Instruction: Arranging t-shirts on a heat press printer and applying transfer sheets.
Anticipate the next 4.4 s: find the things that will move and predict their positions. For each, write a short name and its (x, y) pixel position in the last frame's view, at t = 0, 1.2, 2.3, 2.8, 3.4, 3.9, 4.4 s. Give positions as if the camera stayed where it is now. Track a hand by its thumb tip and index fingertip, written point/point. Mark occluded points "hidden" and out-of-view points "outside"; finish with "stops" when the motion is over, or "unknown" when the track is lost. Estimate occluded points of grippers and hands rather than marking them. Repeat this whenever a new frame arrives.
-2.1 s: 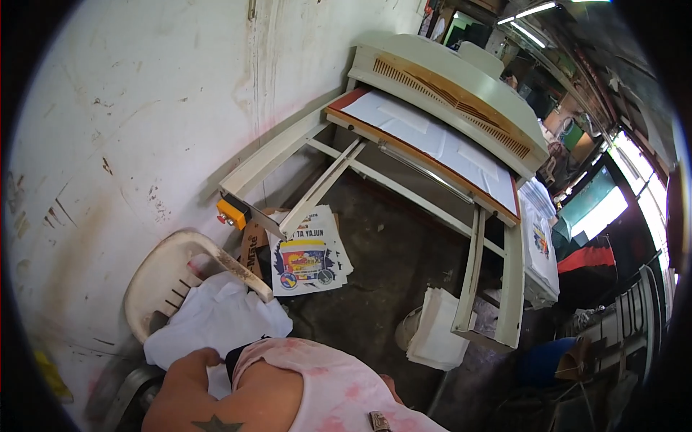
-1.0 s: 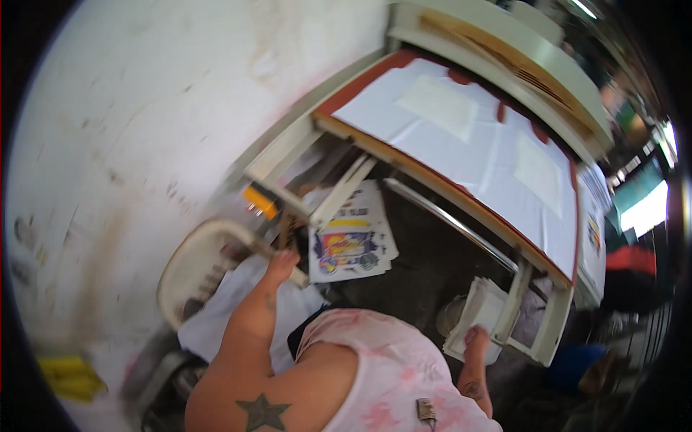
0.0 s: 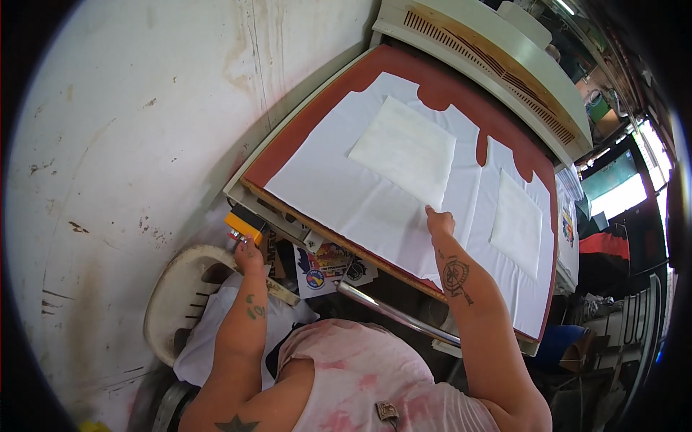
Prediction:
white transfer sheet: (404, 149) (461, 207) (529, 246) (534, 274) (508, 315) (503, 329) (493, 400)
white transfer sheet: (517, 222) (517, 222) (557, 254) (568, 291) (535, 325) (531, 335) (495, 400)
left hand: (248, 234)/(248, 242) (238, 232)/(240, 237) (441, 275)/(438, 270) (491, 286)/(500, 282) (460, 327)/(471, 317) (470, 331)/(467, 327) (449, 338)/(449, 337)
right hand: (428, 207)/(441, 216) (498, 246)/(498, 249) (524, 281)/(524, 281) (519, 309)/(518, 304) (489, 352)/(489, 348) (480, 374)/(479, 370) (506, 423)/(506, 424)

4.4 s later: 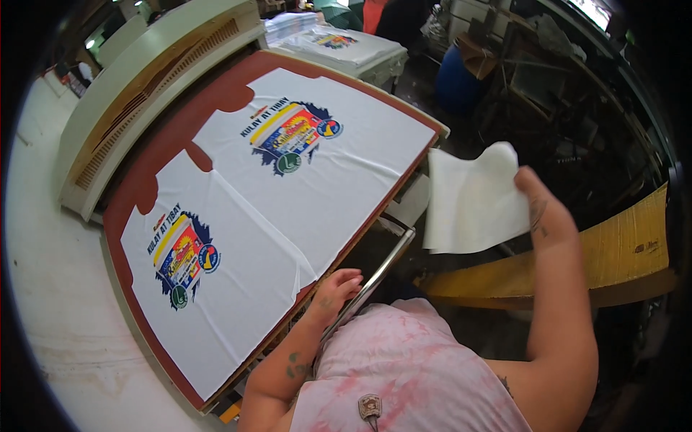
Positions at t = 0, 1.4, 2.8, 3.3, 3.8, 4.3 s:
white transfer sheet: (476, 202) (400, 198) hidden (406, 203) stops
white transfer sheet: (474, 205) (402, 196) hidden hidden hidden hidden
printed white shirt panel: (200, 270) (200, 270) (200, 275) (202, 281) (270, 106) (245, 78)
left hand: (357, 280)/(359, 272) (300, 252)/(295, 254) (201, 398)/(201, 403) outside (48, 329)/(34, 306) (79, 83)/(68, 79)
right hand: (515, 178)/(516, 178) (403, 204)/(408, 209) (294, 262)/(299, 256) (338, 143)/(332, 134) outside outside

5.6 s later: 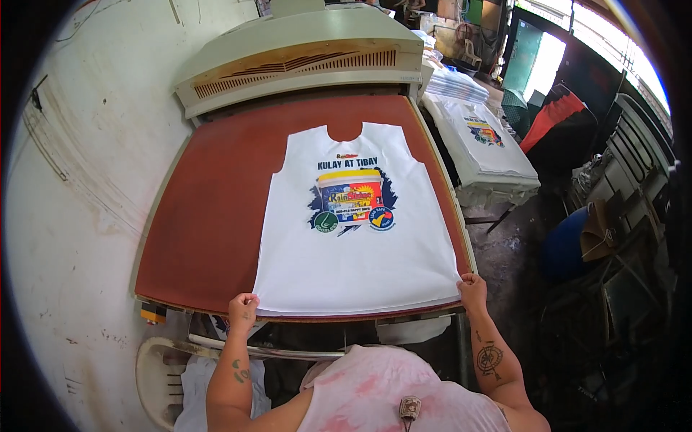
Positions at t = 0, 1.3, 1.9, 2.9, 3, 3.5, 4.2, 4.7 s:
printed white shirt panel: (355, 221) (561, 276) (587, 253) (516, 99) (513, 90) (514, 104) (499, 134) (502, 139)
printed white shirt panel: hidden (525, 299) (576, 262) (530, 97) (530, 89) (510, 107) (485, 147) hidden
left hand: (257, 300)/(256, 300) (478, 222)/(474, 212) (537, 186)/(535, 180) (492, 48)/(486, 43) (495, 41)/(489, 36) (481, 105)/(477, 107) (470, 175)/(466, 173) (500, 264)/(492, 269)
right hand: (459, 283)/(462, 279) (602, 315)/(604, 314) (621, 287)/(623, 284) (570, 86)/(566, 81) (573, 82)/(569, 77) (552, 132)/(550, 131) (533, 183)/(531, 182) (505, 164)/(502, 162)

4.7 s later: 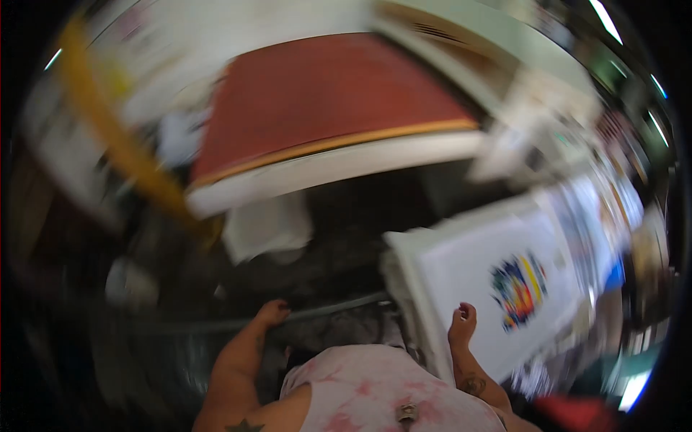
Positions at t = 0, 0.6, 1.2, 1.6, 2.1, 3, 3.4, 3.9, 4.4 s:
blank white shirt panel: hidden hidden (187, 143) (187, 143) (187, 143) (187, 143) (187, 143) (186, 137) (159, 109)
left hand: (287, 312)/(283, 304) (244, 416)/(246, 419) (135, 327)/(139, 328) (130, 323)/(130, 324) (114, 212)/(115, 214) (140, 162)/(141, 165) (129, 166)/(129, 171) (142, 148)/(142, 152) (151, 120)/(153, 119)
right hand: (456, 311)/(459, 306) (284, 280)/(284, 278) (174, 214)/(176, 215) (203, 235)/(205, 235) (173, 236)/(175, 236) (182, 159)/(185, 163) (203, 137)/(210, 134) (174, 150)/(180, 153) (150, 88)/(153, 88)

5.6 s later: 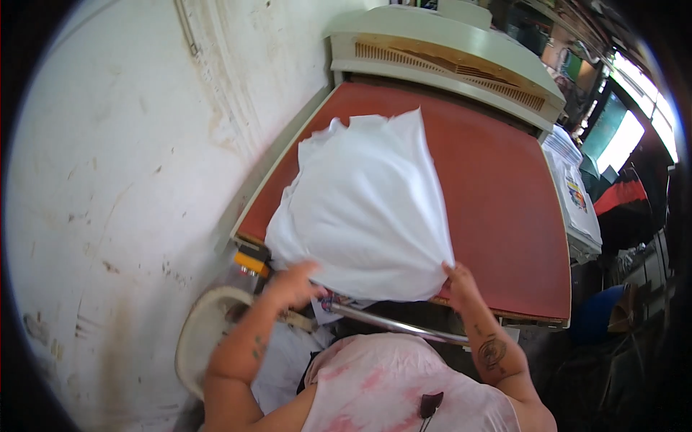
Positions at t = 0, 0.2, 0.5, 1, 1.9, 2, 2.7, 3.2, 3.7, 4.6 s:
blank white shirt panel: (362, 211) (356, 208) (384, 204) (596, 229) (547, 207) (568, 172) (519, 219) (523, 241) (503, 237) (503, 237)
blank white shirt panel: (351, 216) (350, 213) (540, 223) (540, 223) (540, 223) (540, 223) (540, 223) (540, 223) (540, 223) (341, 200)
left hand: (322, 291)/(318, 271) (394, 319)/(402, 322) (307, 217)/(323, 206) (333, 184)/(313, 143) (488, 96)/(473, 80) (510, 61)/(492, 43) (432, 240)/(430, 229) (425, 283)/(423, 267) (392, 284)/(383, 274) (255, 265)/(259, 259)
right hand: (443, 266)/(437, 264) (429, 269)/(419, 269) (482, 227)/(463, 215) (642, 234)/(638, 219) (623, 183)/(618, 175) (642, 180)/(642, 167) (555, 275)/(556, 269) (557, 312)/(560, 300) (541, 292)/(540, 288) (452, 270)/(453, 264)

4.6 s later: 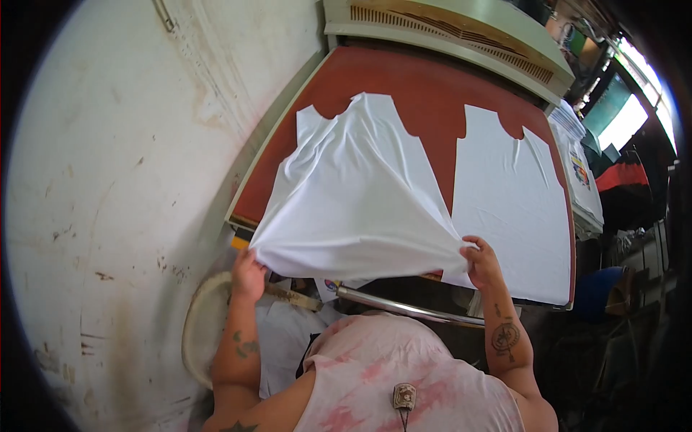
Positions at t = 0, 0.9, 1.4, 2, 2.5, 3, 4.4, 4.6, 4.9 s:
blank white shirt panel: (355, 194) (379, 155) (400, 69) (386, 118) (392, 122) (400, 148) (513, 254) stops
colorful printed transfer sheet: (336, 278) (336, 278) (336, 278) (336, 278) (336, 278) (336, 278) (355, 278) (337, 286) (410, 321)
left hand: (253, 250)/(257, 243) (258, 83)/(261, 78) (233, 80)/(231, 58) (283, 181)/(284, 173) (255, 191)/(260, 175) (246, 212)/(250, 196) (321, 394)/(317, 386) (351, 350)/(351, 336) (400, 326)/(400, 319)
right hand: (463, 248)/(464, 241) (531, 125)/(528, 120) (567, 115)/(564, 104) (445, 212)/(444, 196) (454, 238)/(454, 234) (445, 267)/(445, 263) (375, 275)/(382, 270) (357, 319)/(359, 316) (400, 348)/(390, 347)

